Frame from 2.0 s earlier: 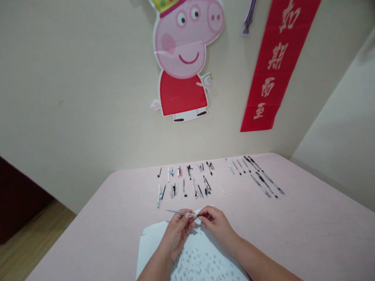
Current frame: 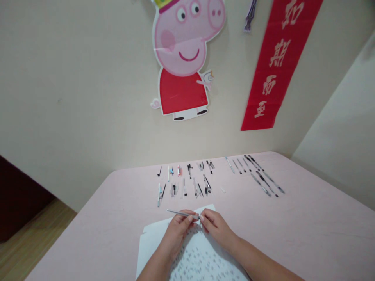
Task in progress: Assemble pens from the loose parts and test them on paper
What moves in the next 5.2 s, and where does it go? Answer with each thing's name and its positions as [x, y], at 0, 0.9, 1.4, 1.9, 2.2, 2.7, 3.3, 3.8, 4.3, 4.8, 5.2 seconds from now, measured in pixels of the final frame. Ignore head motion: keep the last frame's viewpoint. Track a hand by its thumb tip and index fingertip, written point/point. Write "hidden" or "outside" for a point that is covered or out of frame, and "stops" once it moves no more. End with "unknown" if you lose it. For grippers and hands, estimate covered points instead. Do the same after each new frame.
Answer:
right hand: [200, 216]/[205, 228] [200, 220]/[200, 222] [200, 220]/[199, 223] [200, 218]/[204, 228] [200, 217]/[207, 230] [199, 216]/[205, 228] [200, 220]/[200, 221] [200, 219]/[199, 222] [199, 219]/[199, 223] [200, 217]/[204, 233] [199, 217]/[204, 227]

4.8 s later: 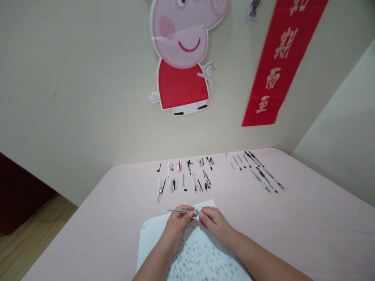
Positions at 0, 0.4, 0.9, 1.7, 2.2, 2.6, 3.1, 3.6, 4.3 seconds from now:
right hand: [199, 212]/[203, 227] [198, 212]/[203, 222] [199, 215]/[201, 217] [200, 210]/[204, 222] [199, 215]/[200, 217] [199, 214]/[200, 219] [200, 209]/[204, 224] [200, 213]/[200, 219] [200, 210]/[201, 218]

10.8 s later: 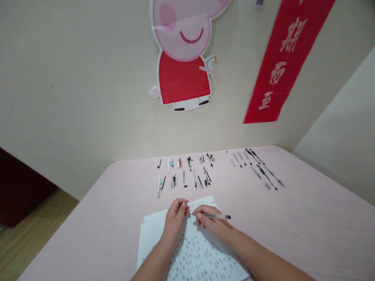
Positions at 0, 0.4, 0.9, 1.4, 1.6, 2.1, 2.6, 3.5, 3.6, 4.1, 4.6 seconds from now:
clear pen with black end plug: [212, 216] [208, 215] [208, 217] [208, 216] [208, 216] [208, 217] [208, 218] [207, 218] [208, 217] [214, 205] [228, 196]
left hand: [187, 202]/[187, 202] [190, 207]/[191, 205] [187, 218]/[196, 208] stops
right hand: [197, 214]/[194, 219] [202, 225]/[199, 226] [201, 224]/[198, 228] [202, 225]/[199, 228] [202, 224]/[199, 227] [202, 224]/[200, 227] [203, 224]/[200, 227] [204, 226]/[202, 228] [204, 225]/[202, 227] [201, 210]/[202, 213] [223, 186]/[219, 182]

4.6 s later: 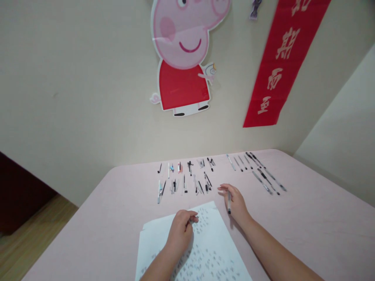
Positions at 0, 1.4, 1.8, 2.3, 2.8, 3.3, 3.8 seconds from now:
clear pen with black end plug: [229, 201] [204, 245] [217, 226] [214, 212] [210, 209] stops
small translucent pen cap: [222, 188] [189, 210] [190, 210] [194, 213] [196, 216] stops
left hand: [186, 227]/[197, 216] [192, 217]/[192, 206] [192, 213]/[192, 208] [191, 217]/[195, 212] [196, 219]/[198, 217] [195, 220]/[198, 220] [195, 221]/[198, 222]
right hand: [224, 191]/[220, 187] [199, 235]/[188, 217] [203, 224]/[193, 214] [203, 213]/[203, 217] [201, 214]/[200, 208] [214, 202]/[204, 210] [210, 203]/[202, 212]

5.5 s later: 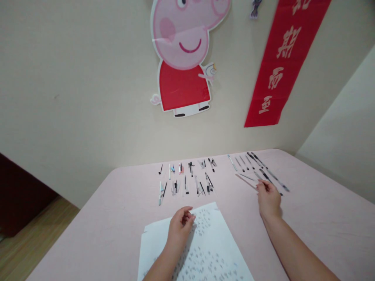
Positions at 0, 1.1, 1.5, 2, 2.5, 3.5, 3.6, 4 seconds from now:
clear pen barrel with black grip: [207, 184] [207, 184] [207, 184] [207, 184] [207, 184] [205, 183] [203, 182] [182, 203]
left hand: [194, 216]/[192, 209] [194, 216]/[194, 211] [194, 217]/[194, 211] [194, 217]/[195, 215] [193, 217]/[195, 219] [190, 211]/[192, 211] [191, 211]/[192, 211] [188, 207]/[188, 204]
right hand: [260, 183]/[258, 180] [259, 191]/[256, 188] [257, 188]/[256, 182] [224, 196]/[219, 193] [213, 195]/[213, 195] [211, 191]/[212, 193] [210, 191]/[210, 194] [196, 214]/[196, 215]

